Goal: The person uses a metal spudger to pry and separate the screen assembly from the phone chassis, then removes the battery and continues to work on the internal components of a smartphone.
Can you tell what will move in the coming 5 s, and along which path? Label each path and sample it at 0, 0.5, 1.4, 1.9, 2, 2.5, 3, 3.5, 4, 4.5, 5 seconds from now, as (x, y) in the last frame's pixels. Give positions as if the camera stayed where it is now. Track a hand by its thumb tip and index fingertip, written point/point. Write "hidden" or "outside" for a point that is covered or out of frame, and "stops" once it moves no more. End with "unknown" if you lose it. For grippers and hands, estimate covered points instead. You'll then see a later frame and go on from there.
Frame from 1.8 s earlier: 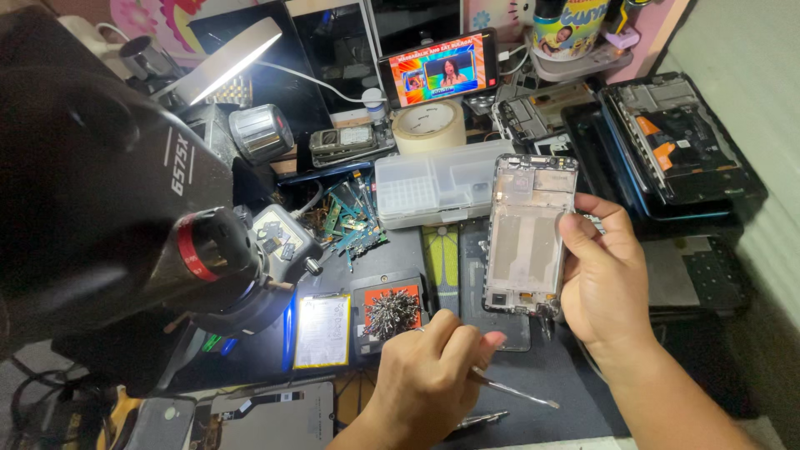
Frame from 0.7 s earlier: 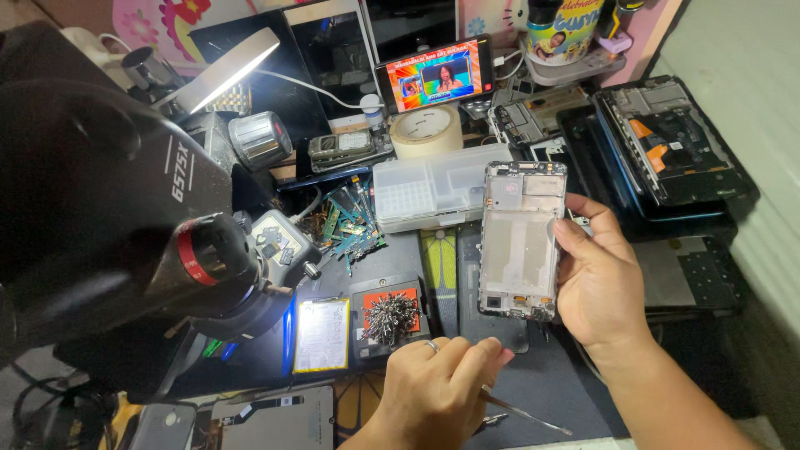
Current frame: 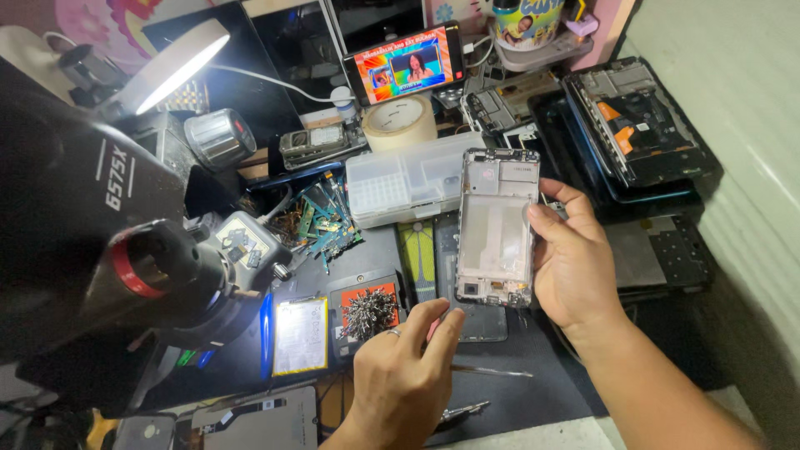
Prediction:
smartphone chassis with black screen: (498, 228) (499, 226) (495, 232) (492, 233) (491, 235) (488, 242) (497, 253) (528, 220) stops
metal spudger: (455, 368) (458, 363) (476, 373) (467, 368) (460, 362) (457, 366) (438, 377) (417, 388) (451, 364) stops
left hand: (440, 339)/(453, 312) (451, 336)/(458, 318) (471, 350)/(497, 301) (475, 335)/(483, 292) (469, 326)/(470, 286) (472, 333)/(460, 285) (507, 419)/(485, 353) (474, 341)/(471, 323) (499, 333)/(497, 316) stops
right hand: (537, 212)/(541, 186) (539, 208)/(542, 184) (534, 211)/(536, 187) (530, 214)/(533, 189) (530, 214)/(532, 187) (524, 214)/(518, 190) (566, 215)/(464, 222) (592, 187)/(504, 187) (585, 195)/(508, 188) (575, 200)/(503, 188) (573, 199)/(496, 197)

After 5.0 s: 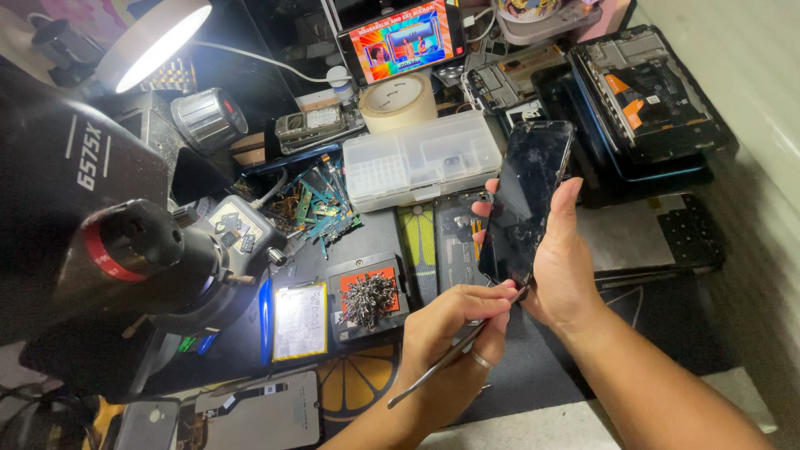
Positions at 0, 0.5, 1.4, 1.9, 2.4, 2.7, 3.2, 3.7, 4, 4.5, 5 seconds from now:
smartphone chassis with black screen: (526, 206) (513, 209) (508, 215) (514, 217) (524, 219) (519, 223) (516, 225) (519, 226) (526, 228) (524, 227) (512, 214)
metal spudger: (456, 349) (461, 367) (396, 331) (409, 352) (417, 366) (400, 340) (388, 326) (400, 340) (421, 377) (394, 330) (387, 348)
left hand: (505, 316)/(499, 304) (509, 328)/(505, 318) (447, 296)/(444, 275) (459, 307)/(455, 292) (454, 302)/(445, 297) (451, 300)/(448, 288) (448, 295)/(449, 289) (458, 301)/(455, 291) (455, 301)/(445, 305) (455, 302)/(457, 292) (441, 292)/(433, 284)
right hand: (580, 180)/(499, 180) (579, 180)/(477, 186) (533, 190)/(511, 181) (529, 194)/(513, 183) (535, 203)/(530, 181) (531, 205)/(527, 187) (533, 206)/(523, 196) (535, 207)/(523, 187) (540, 218)/(537, 196) (541, 208)/(531, 183) (524, 214)/(555, 172)

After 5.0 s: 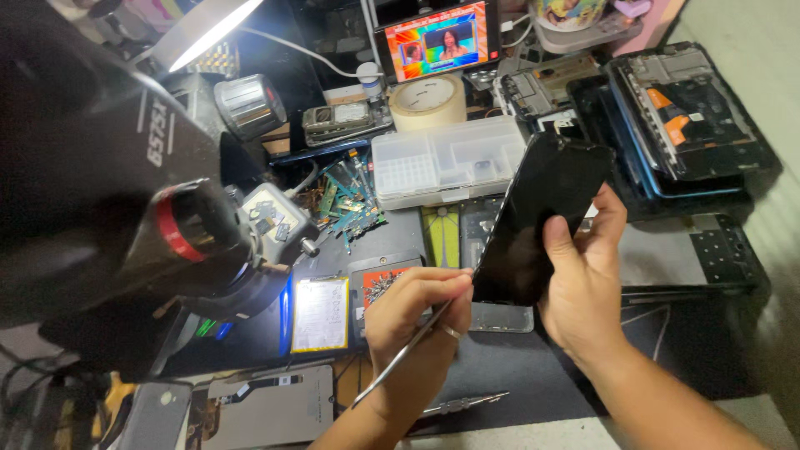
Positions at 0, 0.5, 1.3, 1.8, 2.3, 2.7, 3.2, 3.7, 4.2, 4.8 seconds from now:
smartphone chassis with black screen: (540, 220) (518, 209) (518, 217) (520, 221) (524, 224) (543, 226) (548, 225) (535, 224) (528, 220) (526, 221)
metal spudger: (414, 342) (438, 366) (414, 340) (414, 337) (424, 345) (460, 377) (495, 356) (420, 332) (415, 329) (414, 327)
left hand: (470, 291)/(464, 282) (468, 296)/(466, 290) (474, 293)/(467, 289) (477, 300)/(472, 294) (490, 307)/(481, 299) (500, 313)/(502, 304) (508, 327)/(511, 303) (485, 299)/(480, 291) stops
right hand: (554, 220)/(586, 180) (505, 263)/(530, 172) (502, 269)/(527, 178) (502, 275)/(530, 175) (510, 284)/(547, 174) (528, 276)/(547, 189) (527, 269)/(562, 186) (516, 273)/(558, 178) (505, 277)/(557, 175) (505, 278)/(554, 172)

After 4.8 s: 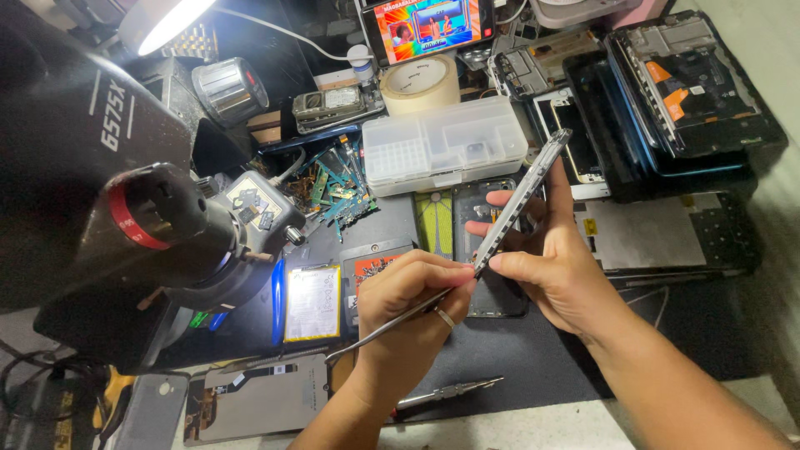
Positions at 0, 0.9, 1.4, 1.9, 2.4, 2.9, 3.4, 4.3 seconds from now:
smartphone chassis with black screen: (521, 204) (545, 200) (544, 201) (544, 201) (543, 201) (529, 208) (545, 199) (549, 204)
metal spudger: (402, 318) (469, 367) (470, 372) (469, 375) (467, 377) (447, 367) (449, 366) (439, 348)
left hand: (472, 288)/(468, 279) (491, 301)/(497, 280) (494, 299)/(496, 286) (495, 304)/(497, 287) (494, 298)/(496, 285) (495, 291)/(494, 285) (489, 292)/(490, 283) (483, 289)/(483, 290)
right hand: (499, 265)/(551, 151) (518, 243)/(576, 164) (515, 249)/(574, 168) (514, 249)/(577, 166) (512, 250)/(581, 163) (513, 260)/(537, 176) (519, 242)/(580, 164) (520, 253)/(571, 164)

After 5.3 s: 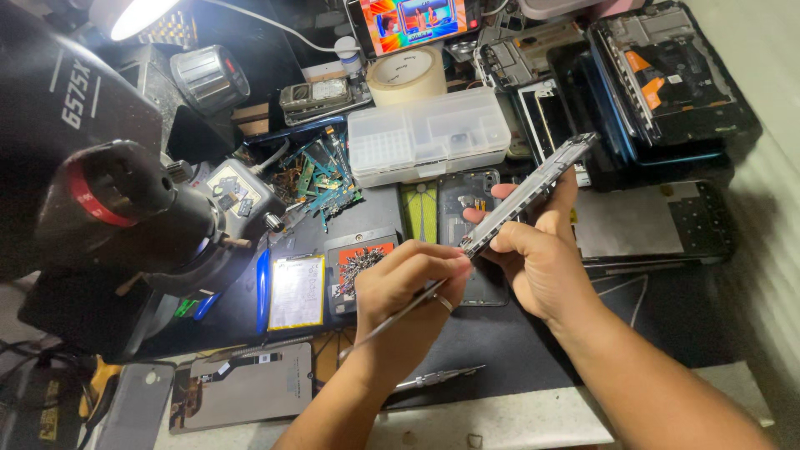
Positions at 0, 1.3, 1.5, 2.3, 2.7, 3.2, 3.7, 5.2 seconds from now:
smartphone chassis with black screen: (529, 196) (514, 189) (514, 189) (509, 184) (514, 188) (514, 186) (507, 175) (511, 184)
metal spudger: (406, 310) (381, 284) (383, 287) (377, 294) (387, 300) (384, 303) (399, 331) (417, 339)
left hand: (466, 272)/(460, 266) (452, 271)/(448, 263) (455, 271)/(447, 263) (451, 270)/(440, 265) (460, 278)/(447, 274) (455, 280)/(445, 276) (422, 270)/(418, 258) (439, 270)/(440, 252)
right hand: (504, 240)/(551, 157) (485, 250)/(550, 138) (484, 250)/(548, 140) (482, 250)/(545, 134) (483, 257)/(544, 133) (488, 256)/(532, 137) (479, 206)/(541, 138) (477, 216)/(554, 155)

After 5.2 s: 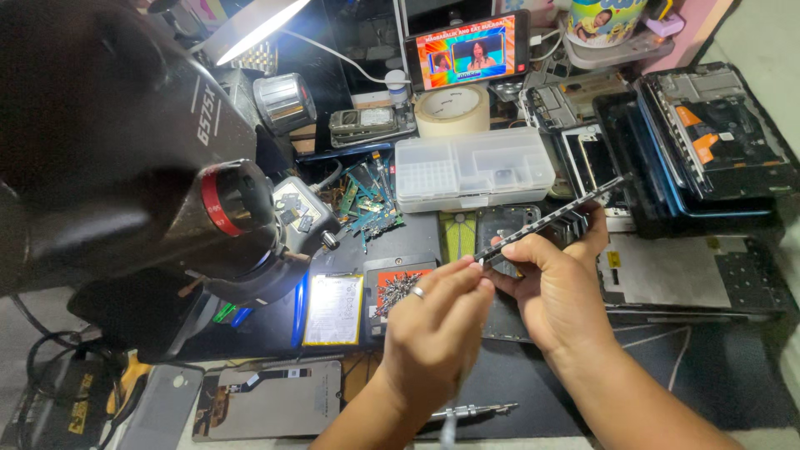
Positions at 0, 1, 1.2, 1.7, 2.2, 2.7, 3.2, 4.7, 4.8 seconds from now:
smartphone chassis with black screen: (549, 220) (550, 222) (544, 223) (532, 214) (546, 204) (533, 212) (516, 218) (543, 240) (542, 241)
metal spudger: (461, 363) (432, 360) (406, 322) (387, 306) (418, 335) (423, 347) (426, 353) (438, 358) (437, 357)
left hand: (484, 297)/(488, 280) (470, 295)/(468, 295) (473, 279)/(459, 279) (463, 290)/(454, 277) (466, 294)/(457, 282) (474, 295)/(464, 294) (475, 293)/(466, 294) (495, 313)/(483, 311) (492, 316)/(483, 313)
right hand: (516, 248)/(591, 195) (516, 252)/(589, 193) (508, 259)/(587, 194) (500, 258)/(562, 177) (537, 218)/(569, 174) (509, 234)/(555, 178) (487, 249)/(523, 195) (535, 216)/(571, 174) (535, 216)/(570, 173)

